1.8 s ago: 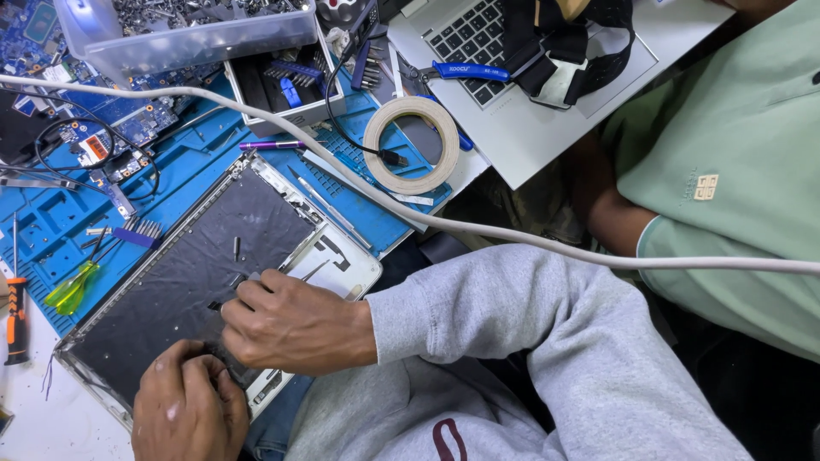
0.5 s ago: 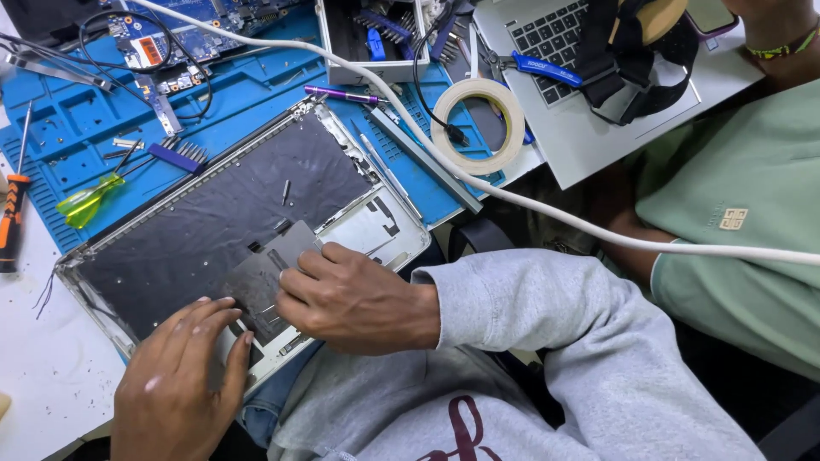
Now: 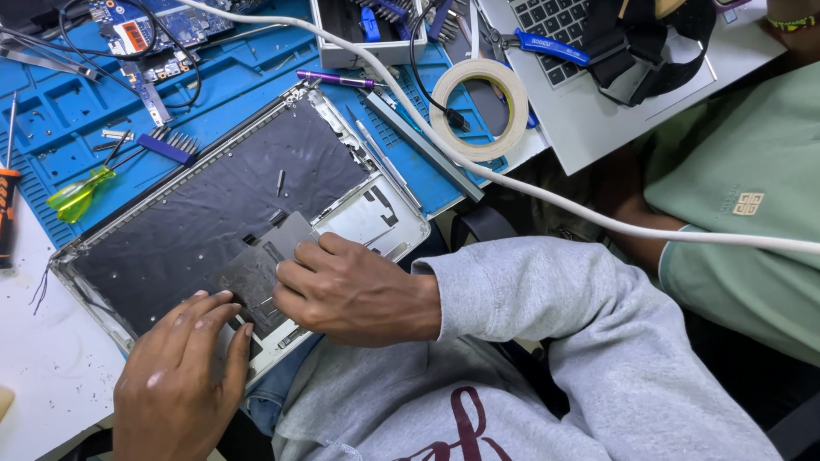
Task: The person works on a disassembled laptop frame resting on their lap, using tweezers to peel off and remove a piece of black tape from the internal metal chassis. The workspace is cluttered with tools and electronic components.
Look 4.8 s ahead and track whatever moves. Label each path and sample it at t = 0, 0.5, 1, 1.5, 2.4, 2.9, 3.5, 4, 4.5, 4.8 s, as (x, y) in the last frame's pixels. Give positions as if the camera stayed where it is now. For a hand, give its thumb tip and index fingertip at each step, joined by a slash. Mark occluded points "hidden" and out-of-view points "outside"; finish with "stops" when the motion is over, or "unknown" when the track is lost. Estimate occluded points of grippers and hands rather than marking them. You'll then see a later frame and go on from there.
black metal tweezers: (372, 242) (376, 259) (373, 262) (377, 260) (348, 245) (328, 248) stops
left hand: (245, 323)/(234, 308) (241, 323)/(244, 311) (253, 329)/(251, 297) (256, 325)/(251, 298) (225, 324)/(224, 298) (235, 322)/(240, 309) (238, 318)/(241, 308) stops
right hand: (291, 285)/(300, 290) (290, 297)/(304, 306) (290, 296)/(308, 313) (286, 298)/(305, 315) (261, 291)/(282, 300) (248, 290)/(278, 309) (248, 296)/(278, 309) (250, 294)/(277, 304) (249, 295)/(278, 309) (248, 301)/(279, 309)

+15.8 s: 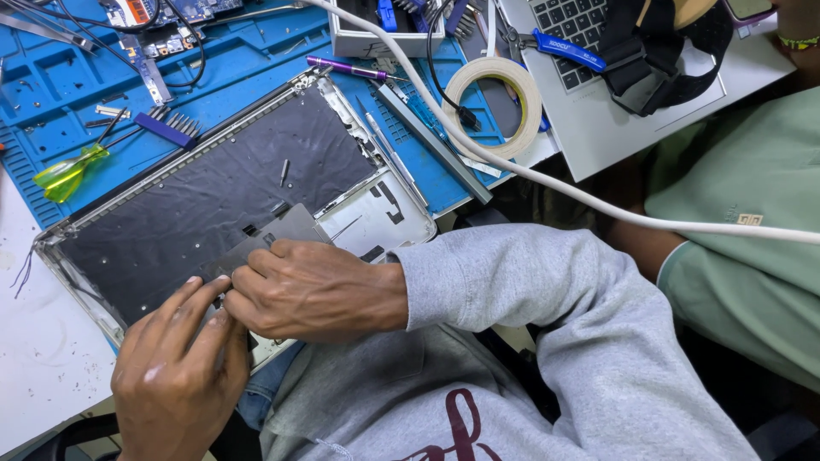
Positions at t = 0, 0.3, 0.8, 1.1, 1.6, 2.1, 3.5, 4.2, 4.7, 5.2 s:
right hand: (242, 286)/(265, 298) (244, 288)/(265, 299) (247, 286)/(267, 301) (248, 289)/(267, 301) (250, 289)/(269, 302) (252, 296)/(272, 307) (246, 295)/(271, 307) (256, 278)/(271, 288) (243, 288)/(278, 283) (253, 278)/(269, 276)

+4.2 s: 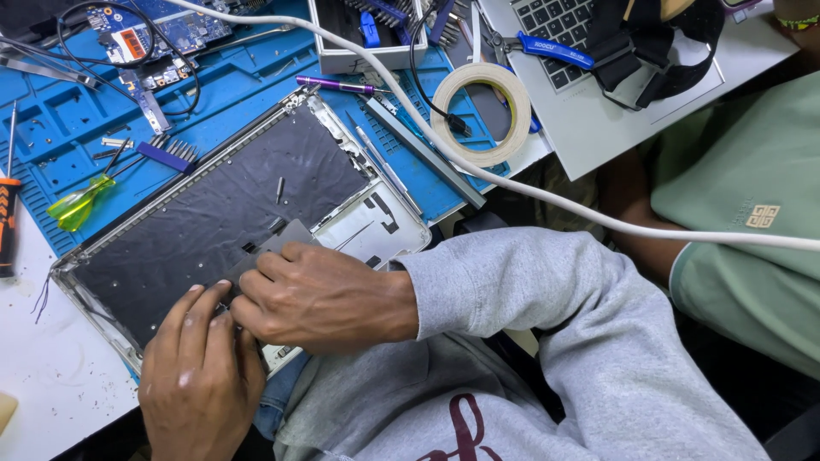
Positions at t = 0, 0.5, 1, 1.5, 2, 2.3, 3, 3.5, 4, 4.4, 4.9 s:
black metal tweezers: (348, 239) (350, 237) (348, 234) (350, 233) (348, 233) (348, 233) (349, 233) (351, 232) (351, 231) (363, 241) (361, 261)
left hand: (240, 321)/(235, 310) (240, 327)/(236, 319) (244, 331)/(244, 325) (256, 322)/(247, 330) (254, 329)/(243, 323) (255, 329)/(244, 328) (256, 325)/(249, 322) (258, 330)/(248, 327) (254, 332)/(252, 330) (243, 334)/(239, 331) (241, 336)/(241, 330)
right hand: (256, 295)/(271, 304) (245, 305)/(278, 299) (255, 295)/(270, 292) (264, 286)/(274, 294) (263, 289)/(274, 296) (261, 288)/(275, 294) (261, 287)/(275, 294) (257, 291)/(276, 292) (258, 289)/(273, 291) (276, 292)/(287, 306) (266, 316)/(279, 325)

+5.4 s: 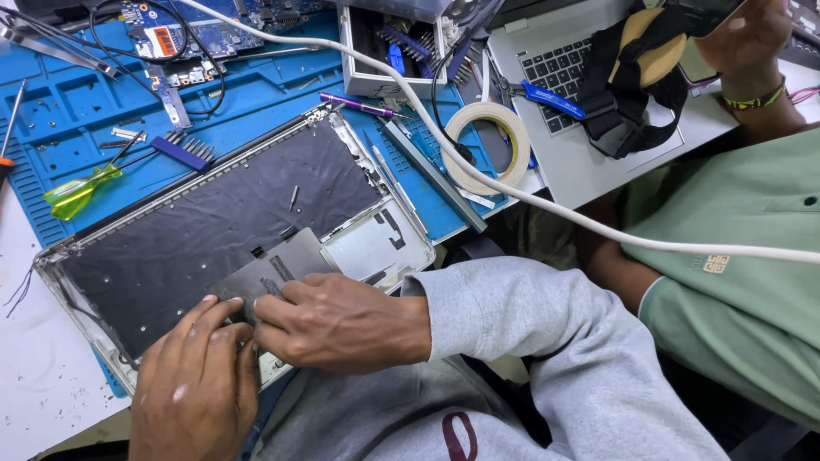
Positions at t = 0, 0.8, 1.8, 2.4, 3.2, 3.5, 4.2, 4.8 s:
black metal tweezers: (372, 278) (369, 275) (373, 266) (373, 248) stops
left hand: (249, 337)/(247, 331) (250, 343)/(246, 336) (273, 352)/(260, 336) (247, 332)/(247, 328) (251, 348)/(251, 329) (249, 343)/(249, 324) (237, 348)/(246, 321) (269, 353)/(255, 328)
right hand: (273, 321)/(282, 327) (261, 320)/(277, 329) (270, 325)/(284, 334) (317, 373)/(286, 319) stops

